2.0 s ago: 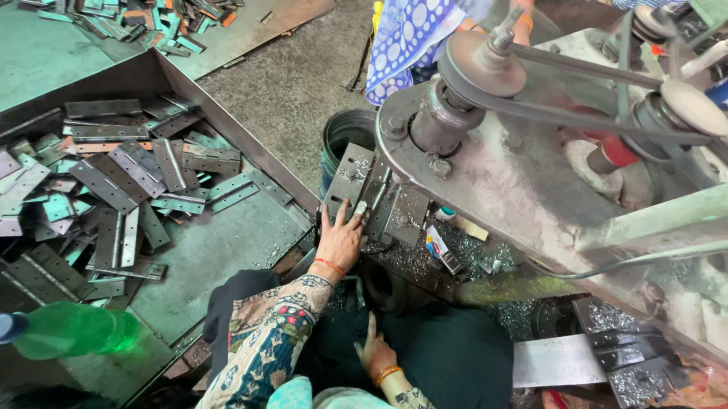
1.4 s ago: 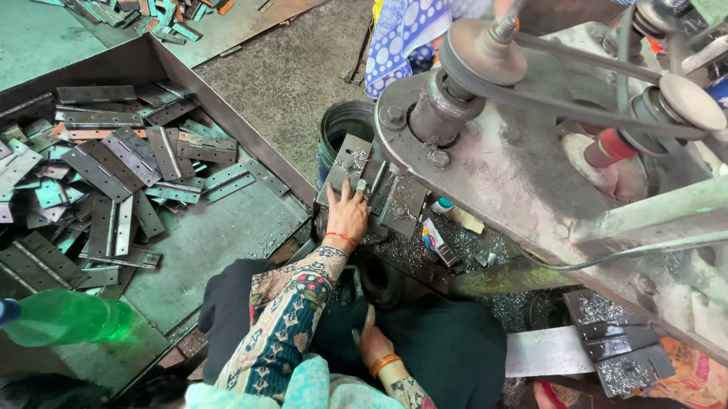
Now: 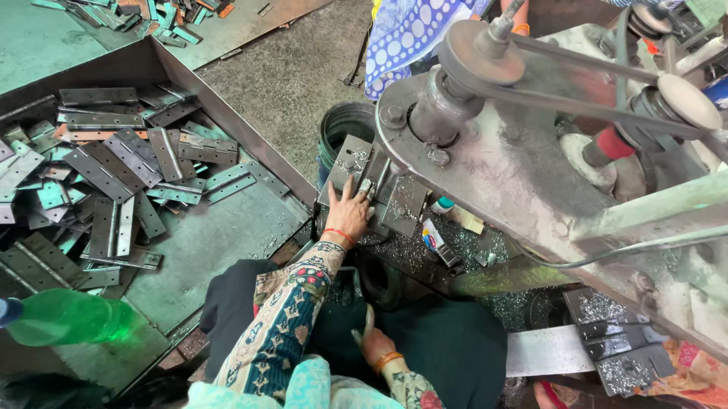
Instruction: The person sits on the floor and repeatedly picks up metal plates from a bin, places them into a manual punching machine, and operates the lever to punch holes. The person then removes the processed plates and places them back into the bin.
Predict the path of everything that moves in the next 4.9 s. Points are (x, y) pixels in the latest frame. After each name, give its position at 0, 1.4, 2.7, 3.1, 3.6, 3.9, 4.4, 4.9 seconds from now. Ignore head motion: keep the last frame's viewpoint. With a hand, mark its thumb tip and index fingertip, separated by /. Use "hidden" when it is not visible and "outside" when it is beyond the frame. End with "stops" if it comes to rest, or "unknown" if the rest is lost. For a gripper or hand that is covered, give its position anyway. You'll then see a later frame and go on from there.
bent metal lever with black grip: (357, 298) (367, 287) (365, 286) (365, 286) (364, 292) (361, 306) (366, 287) (360, 296)
steel hinge plate with holes: (380, 182) (379, 184) (404, 212) (369, 208) (371, 201) (374, 202) (372, 198) (371, 195)
left hand: (368, 210)/(367, 199) (370, 217)/(361, 209) (373, 207)/(372, 193) (362, 246)/(356, 228) (361, 231)/(359, 219) (362, 231)/(360, 219) (367, 229)/(362, 213) (368, 226)/(363, 209)
right hand: (353, 331)/(374, 303) (366, 319)/(383, 295) (425, 231)/(429, 230) (367, 250)/(366, 230) (364, 331)/(384, 306) (354, 336)/(376, 313) (368, 320)/(387, 299) (357, 331)/(378, 308)

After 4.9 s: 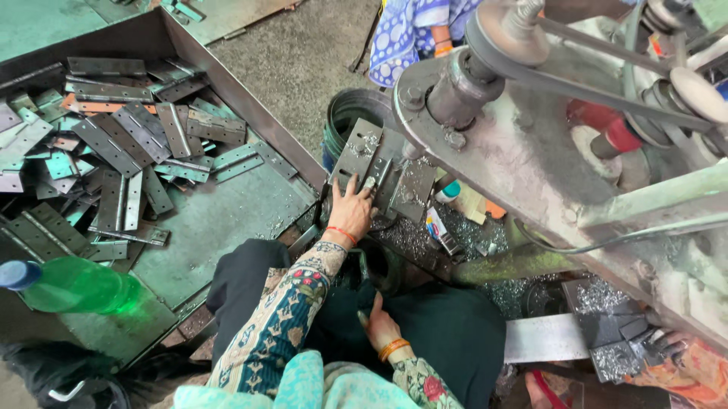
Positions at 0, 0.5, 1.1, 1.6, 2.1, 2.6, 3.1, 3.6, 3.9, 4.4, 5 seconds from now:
steel hinge plate with holes: (381, 180) (382, 181) (384, 177) (392, 170) (393, 167) (394, 159) (394, 151) stops
steel hinge plate with holes: (237, 164) (237, 164) (237, 164) (237, 164) (237, 164) (237, 164) (237, 164) (237, 164) (234, 168) (244, 198) (247, 244)
left hand: (377, 210)/(373, 193) (375, 214)/(371, 204) (371, 206)/(369, 198) (377, 206)/(377, 190) (380, 200)/(376, 192) (382, 187)/(378, 178) (382, 186)/(378, 169) (244, 205)/(238, 200) (239, 191)/(234, 181) (240, 207)/(242, 198) (241, 257)/(225, 229)
right hand: (361, 313)/(382, 292) (366, 309)/(387, 287) (371, 318)/(390, 293) (363, 317)/(383, 291) (356, 323)/(377, 300) (370, 314)/(389, 291) (359, 314)/(378, 290) (372, 301)/(389, 280) (375, 310)/(385, 282) (377, 307)/(395, 284) (369, 306)/(386, 286)

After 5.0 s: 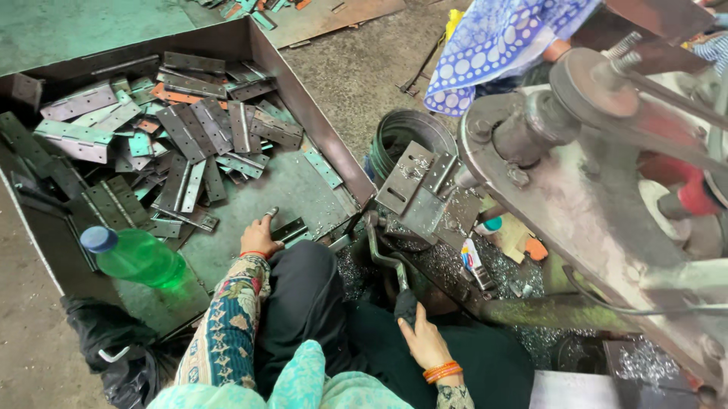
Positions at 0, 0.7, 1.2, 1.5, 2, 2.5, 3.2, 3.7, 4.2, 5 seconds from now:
bent metal lever with black grip: (404, 289) (407, 282) (408, 284) (409, 286) (408, 285) (390, 291) (390, 302) (396, 295) (399, 286) (395, 295)
steel hinge plate with holes: (289, 234) (383, 190) (432, 209) (436, 199) (438, 202) (437, 192) (437, 196) (444, 179) stops
left hand: (280, 246)/(270, 217) (373, 190)/(364, 165) (415, 239)/(415, 217) (415, 232)/(415, 215) (412, 233)/(415, 216) (418, 227)/(416, 208) (421, 217)/(417, 209) (430, 202)/(427, 198) (426, 206)/(423, 197) (430, 199)/(424, 192)
right hand: (400, 319)/(418, 302) (402, 315)/(422, 297) (401, 316)/(423, 299) (402, 317)/(424, 300) (402, 318)/(424, 300) (378, 326)/(400, 308) (374, 330)/(396, 311) (385, 326)/(408, 307) (392, 320)/(414, 301) (385, 327)/(407, 306)

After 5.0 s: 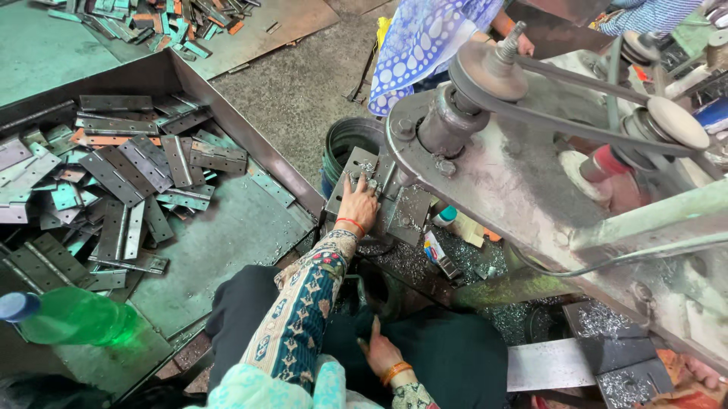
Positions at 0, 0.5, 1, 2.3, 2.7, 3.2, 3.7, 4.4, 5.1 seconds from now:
steel hinge plate with holes: (387, 178) (375, 219) (378, 226) (375, 208) (380, 208) (376, 200) (377, 196) (379, 190) (383, 180)
left hand: (377, 204)/(371, 198) (355, 256)/(353, 246) (366, 248)/(371, 235) (367, 239)/(362, 224) (367, 238)/(363, 225) (368, 222)/(364, 212) (366, 222)/(364, 215) (367, 225)/(364, 218) (372, 212)/(368, 202)
right hand: (358, 339)/(377, 313) (370, 325)/(387, 304) (380, 317)/(391, 298) (358, 313)/(376, 283) (345, 327)/(367, 300) (344, 332)/(367, 299) (349, 333)/(367, 301) (351, 326)/(370, 292) (353, 326)/(374, 291)

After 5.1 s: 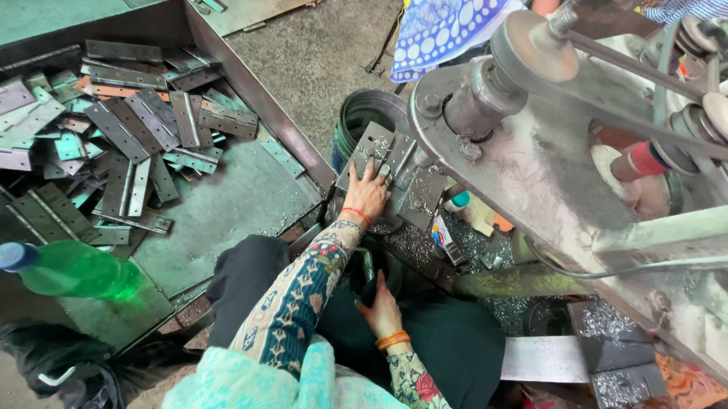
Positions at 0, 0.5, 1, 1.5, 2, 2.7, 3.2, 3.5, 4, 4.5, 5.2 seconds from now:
steel hinge plate with holes: (283, 158) (283, 158) (267, 159) (283, 156) (274, 168) (277, 160) (256, 218) (235, 225) (225, 220) (229, 218) (240, 212)
left hand: (387, 195)/(384, 184) (389, 187)/(387, 178) (293, 173)/(290, 162) (303, 185)/(302, 179) (246, 225)/(249, 221) (285, 185)/(288, 175) (260, 229)/(251, 215) (231, 223)/(219, 213) (230, 238)/(218, 218) (228, 237)/(224, 213) (237, 220)/(221, 199)

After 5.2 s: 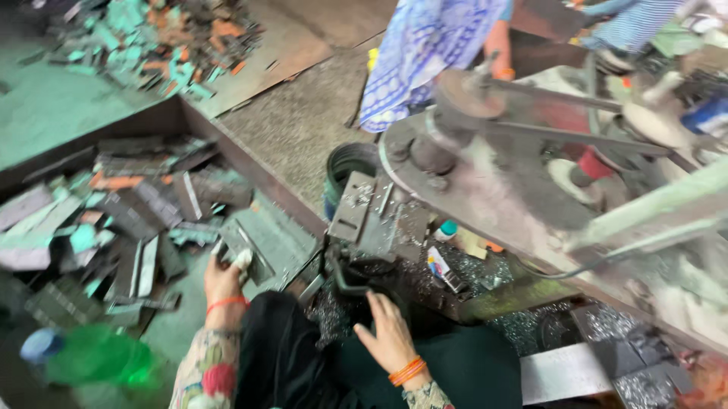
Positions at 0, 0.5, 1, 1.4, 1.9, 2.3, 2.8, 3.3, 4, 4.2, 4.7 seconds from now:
bent metal lever with black grip: (362, 291) (376, 287) (376, 287) (376, 287) (376, 287) (376, 287) (395, 290) (412, 294) (399, 308) (402, 301) (399, 315)
steel hinge plate with holes: (247, 252) (371, 301) (390, 316) (389, 323) (389, 327) (405, 305) (400, 230) (404, 220) (406, 215) (405, 210) (413, 209)
left hand: (245, 259)/(229, 242) (380, 298)/(369, 272) (377, 299)/(368, 279) (379, 304)/(372, 286) (382, 293)/(378, 277) (367, 298)/(361, 276) (391, 260)/(387, 238) (385, 241)/(393, 229) (398, 240)/(392, 227) (396, 233)/(391, 229) (403, 231)/(403, 220)
right hand: (356, 327)/(372, 292) (382, 329)/(390, 301) (396, 342)/(392, 317) (395, 353)/(396, 325) (403, 344)/(392, 333) (419, 318)/(405, 312) (402, 262)/(399, 252) (408, 338)/(429, 311) (391, 348)/(410, 324) (402, 343)/(419, 321) (395, 354)/(414, 331)

